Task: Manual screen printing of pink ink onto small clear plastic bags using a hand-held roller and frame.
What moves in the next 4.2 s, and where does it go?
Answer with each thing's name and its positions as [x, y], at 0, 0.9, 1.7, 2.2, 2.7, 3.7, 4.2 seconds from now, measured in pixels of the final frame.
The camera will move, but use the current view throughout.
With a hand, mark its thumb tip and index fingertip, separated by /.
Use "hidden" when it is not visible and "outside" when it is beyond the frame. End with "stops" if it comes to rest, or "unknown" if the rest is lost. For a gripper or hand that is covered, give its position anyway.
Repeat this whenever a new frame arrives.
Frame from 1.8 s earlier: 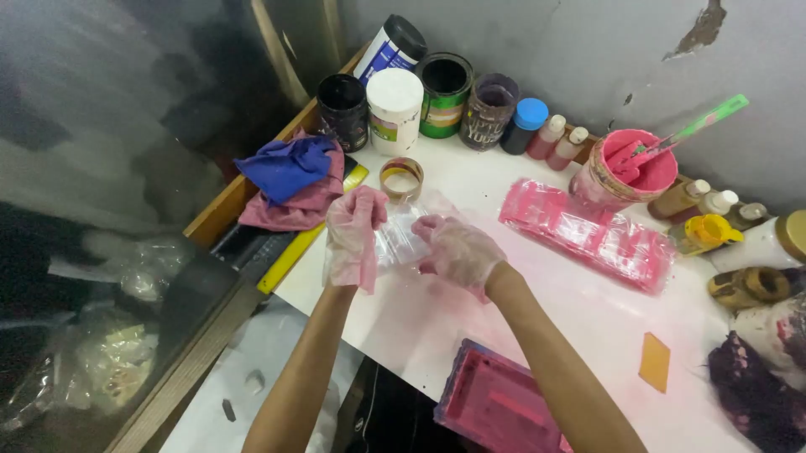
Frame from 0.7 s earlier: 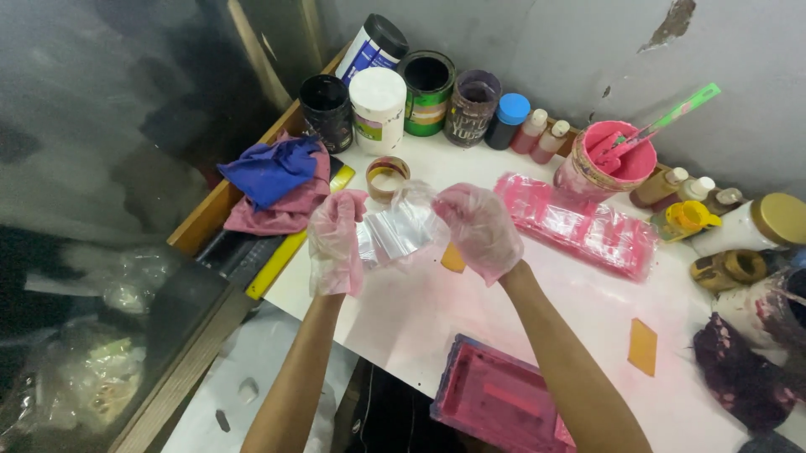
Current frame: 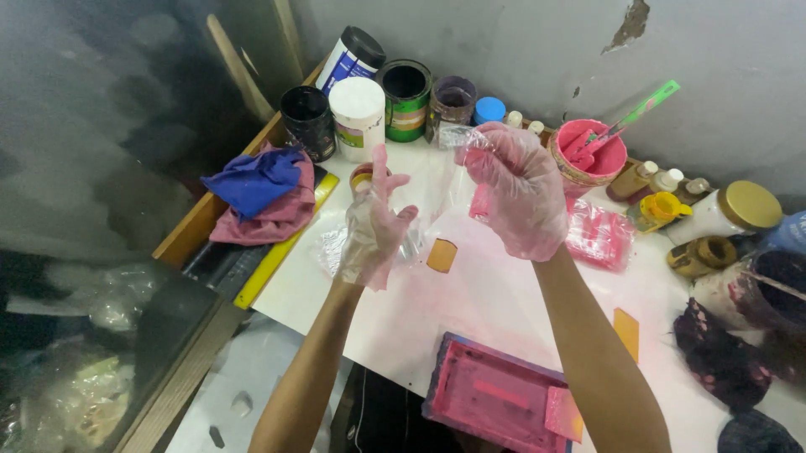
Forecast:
clear plastic bag strip: [448, 170] [461, 173] [473, 171] [495, 183] [549, 183] [554, 161] [562, 186]
shiny folded stack of plastic bags: [353, 247] [356, 252] [356, 249] [363, 251] [365, 244] [386, 237] [390, 242]
left hand: [413, 204]/[374, 145] [415, 241]/[394, 192] [430, 225]/[416, 188] [439, 241]/[434, 238] [435, 232]/[427, 230] [372, 215]/[358, 189] [381, 212]/[368, 175]
right hand: [464, 144]/[458, 160] [492, 116]/[481, 138] [520, 110]/[506, 120] [557, 107]/[547, 123] [780, 62]/[725, 93] [642, 113]/[636, 133] [602, 138]/[600, 147]

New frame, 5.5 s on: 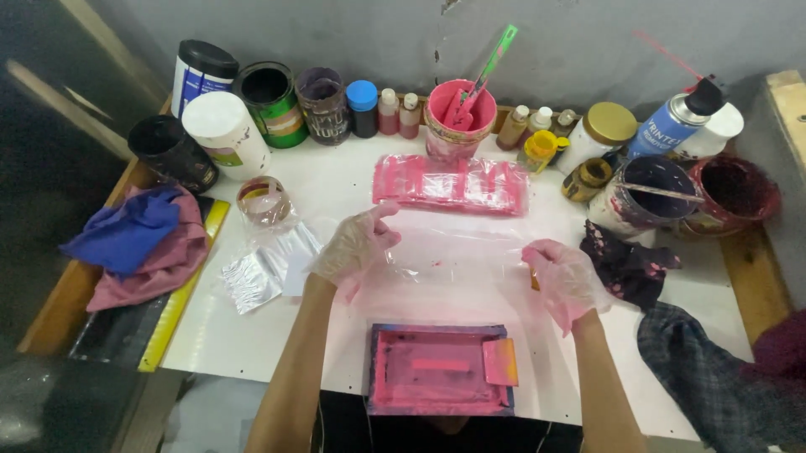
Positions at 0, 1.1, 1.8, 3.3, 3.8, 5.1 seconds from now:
dark rag with pink paw print: [626, 264] [476, 261] [482, 280] [622, 283] stops
left hand: [397, 237]/[398, 208] [422, 250]/[407, 215] [420, 254]/[402, 211] [408, 236]/[407, 239] [403, 233]/[405, 229] [397, 236]/[390, 217]
right hand: [527, 253]/[524, 250] [476, 260]/[475, 237] [478, 291]/[473, 285] [490, 259]/[496, 226] [516, 251]/[515, 238] [528, 263]/[530, 245]

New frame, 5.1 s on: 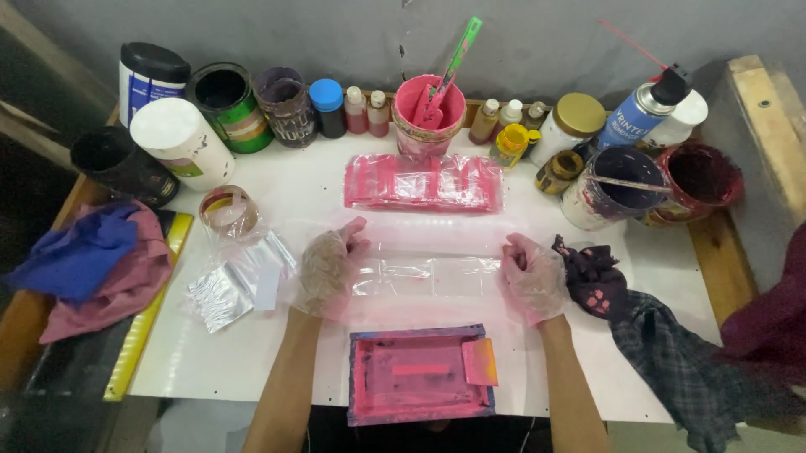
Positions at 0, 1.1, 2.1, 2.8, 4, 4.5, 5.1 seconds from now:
clear plastic bag strip: [428, 276] [422, 277] [419, 273] [432, 278] [437, 308] stops
left hand: [370, 242]/[361, 222] [344, 243]/[343, 225] [356, 252]/[351, 236] [406, 241]/[400, 247] [408, 193]/[416, 188] [459, 218]/[464, 231] [475, 237]/[471, 248]
right hand: [503, 261]/[505, 242] [500, 262]/[504, 245] [508, 263]/[504, 246] [530, 230]/[517, 225] [417, 298]/[415, 288] [516, 228]/[497, 216] [571, 245]/[522, 187]

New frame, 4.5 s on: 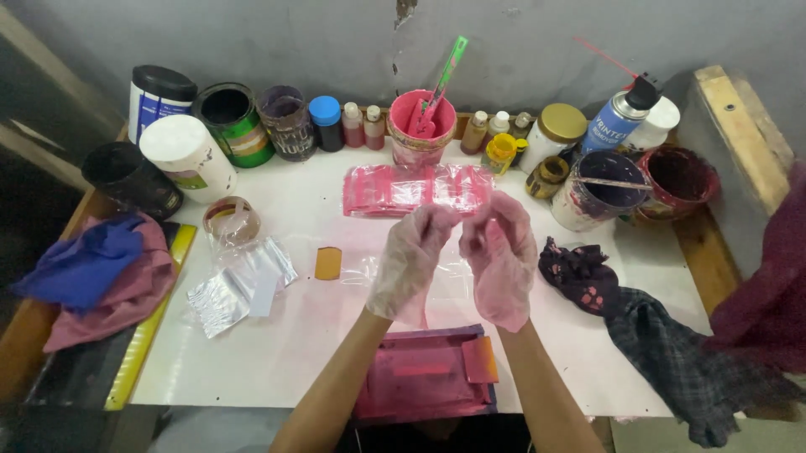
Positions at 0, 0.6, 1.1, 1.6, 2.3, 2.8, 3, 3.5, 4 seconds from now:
left hand: [453, 213]/[459, 225] [470, 231]/[466, 242] [449, 218]/[441, 245] [491, 230]/[490, 221] [478, 217]/[486, 220] [462, 197]/[467, 203] [499, 228]/[499, 217] [461, 205]/[459, 227] [456, 203]/[462, 213]
right hand: [506, 216]/[488, 204] [558, 227]/[510, 175] [557, 200]/[520, 237] [481, 208]/[492, 185] [481, 217]/[489, 180] [473, 219]/[490, 182] [477, 223]/[499, 172] [499, 212]/[508, 190] [476, 200]/[467, 211]

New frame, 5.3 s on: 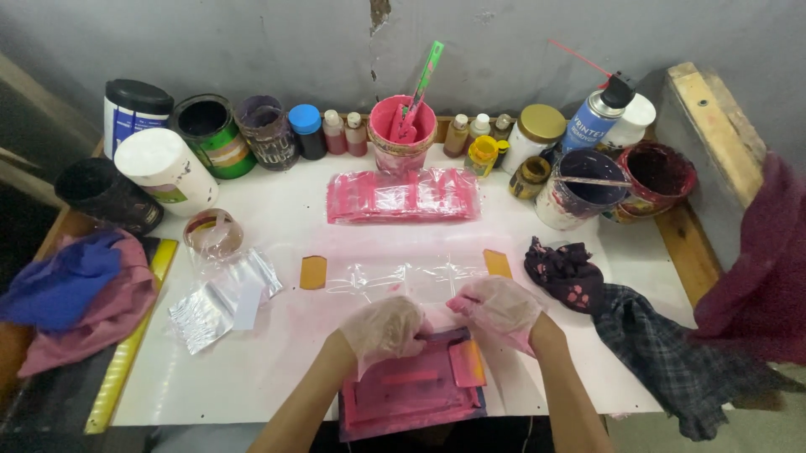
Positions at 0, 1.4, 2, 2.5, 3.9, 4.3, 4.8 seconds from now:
pink-inked screen printing frame: [411, 383] [442, 300] [439, 289] [438, 288] [433, 272] [463, 262] [474, 264]
small orange squeegee with pink ink: [467, 364] [448, 234] [434, 225] [432, 229] [430, 233] [485, 191] [492, 196]
left hand: [425, 343]/[425, 337] [422, 260]/[411, 232] [423, 248]/[414, 228] [419, 246]/[410, 225] [410, 233]/[402, 216] [436, 225]/[421, 209] [447, 234]/[435, 230]
right hand: [451, 301]/[455, 311] [486, 209]/[466, 215] [464, 204]/[448, 202] [449, 224]/[443, 213] [451, 228]/[451, 226] [486, 195]/[486, 183] [499, 203]/[495, 196]

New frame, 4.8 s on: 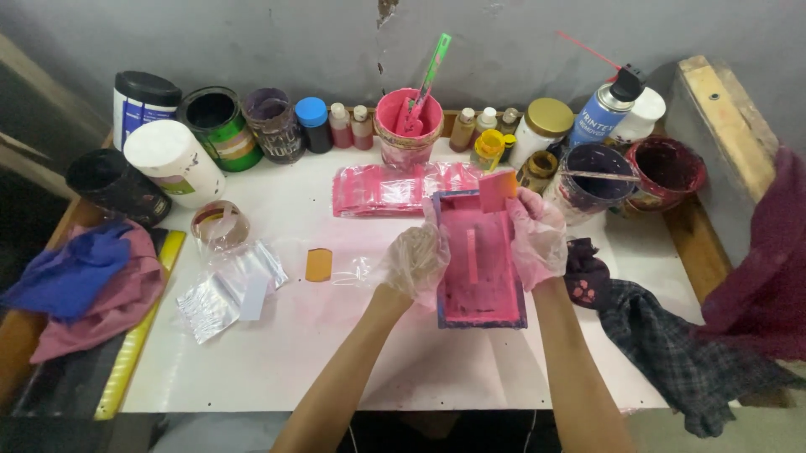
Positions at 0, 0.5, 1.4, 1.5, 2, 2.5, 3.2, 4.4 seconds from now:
pink-inked screen printing frame: [480, 259] [476, 253] [477, 240] [479, 240] [473, 268] [465, 277] [467, 275] [514, 215]
small orange squeegee with pink ink: [499, 191] [468, 203] [492, 182] [495, 181] [484, 219] [477, 227] [476, 225] [539, 159]
left hand: [453, 230]/[440, 226] [457, 223]/[441, 230] [448, 199]/[426, 195] [447, 198]/[428, 200] [446, 243]/[430, 236] [443, 248]/[432, 241] [444, 249]/[430, 248] [474, 191]/[456, 201]
right hand: [506, 200]/[502, 192] [488, 211]/[486, 209] [504, 188]/[501, 180] [506, 188]/[501, 180] [492, 218]/[486, 213] [486, 226]/[480, 221] [485, 226]/[479, 221] [545, 170]/[546, 161]

